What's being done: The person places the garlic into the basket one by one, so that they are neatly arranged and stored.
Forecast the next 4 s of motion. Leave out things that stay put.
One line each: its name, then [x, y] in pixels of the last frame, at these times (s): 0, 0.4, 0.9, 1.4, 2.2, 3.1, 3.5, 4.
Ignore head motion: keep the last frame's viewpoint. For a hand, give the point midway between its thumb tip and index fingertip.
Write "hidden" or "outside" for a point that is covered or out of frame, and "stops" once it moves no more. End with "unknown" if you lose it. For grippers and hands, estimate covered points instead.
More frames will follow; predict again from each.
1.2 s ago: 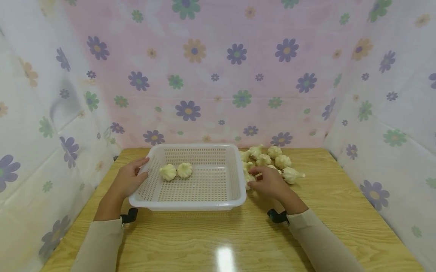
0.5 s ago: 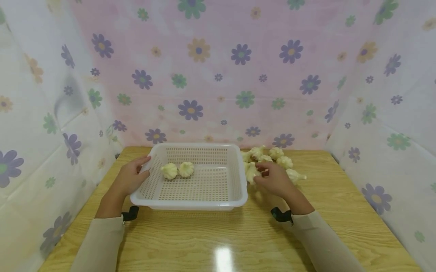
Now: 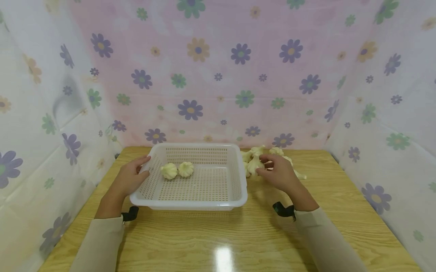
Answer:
white garlic bulb: [254, 166] [250, 156] [237, 151] [224, 149] [206, 157] [202, 164] [201, 166] [200, 167]
right hand: [261, 164] [256, 153] [242, 146] [228, 146] [209, 154] [204, 161] [203, 164] [204, 166]

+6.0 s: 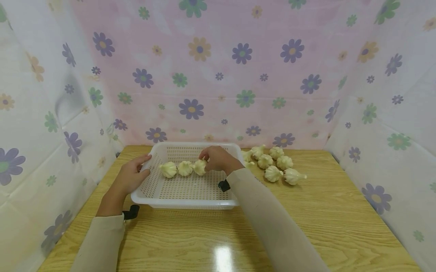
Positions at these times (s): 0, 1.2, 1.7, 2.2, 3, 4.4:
right hand: [206, 165] [202, 168] [204, 166] [204, 165] [207, 158] [252, 159]

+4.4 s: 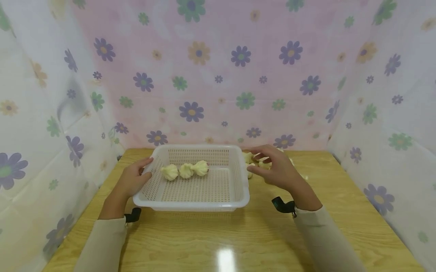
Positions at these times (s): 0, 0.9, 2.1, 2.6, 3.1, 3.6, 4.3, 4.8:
white garlic bulb: [293, 177] [293, 177] [293, 177] [293, 177] [293, 177] [293, 177] [295, 170] [292, 164]
right hand: [252, 160] [298, 160] [307, 176] [305, 177] [302, 178] [302, 176] [304, 169] [301, 161]

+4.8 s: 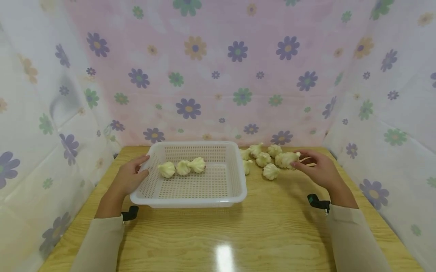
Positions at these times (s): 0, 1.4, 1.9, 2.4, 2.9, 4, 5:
white garlic bulb: [289, 160] [239, 141] [224, 141] [216, 143] [213, 155] [214, 163] [213, 164]
right hand: [298, 158] [246, 138] [230, 139] [221, 141] [218, 153] [218, 161] [219, 161]

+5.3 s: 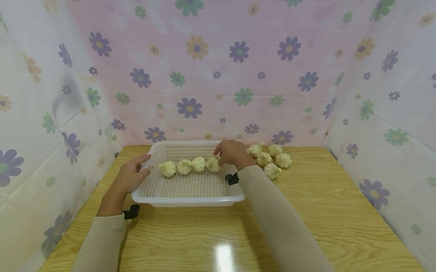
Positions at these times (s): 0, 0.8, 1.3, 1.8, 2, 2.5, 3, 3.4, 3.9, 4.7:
right hand: [220, 161] [218, 157] [222, 151] [243, 150] [253, 151] [274, 155] [280, 166] [280, 169] [277, 171] [277, 171]

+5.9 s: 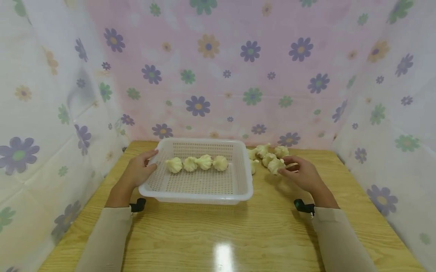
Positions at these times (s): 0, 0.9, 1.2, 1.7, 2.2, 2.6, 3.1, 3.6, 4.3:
white garlic bulb: [276, 166] [259, 151] [246, 150] [225, 150] [204, 159] [192, 166] [183, 171] [179, 177] [171, 178]
right hand: [284, 165] [267, 151] [253, 150] [232, 149] [210, 157] [197, 163] [187, 168] [182, 175] [176, 175]

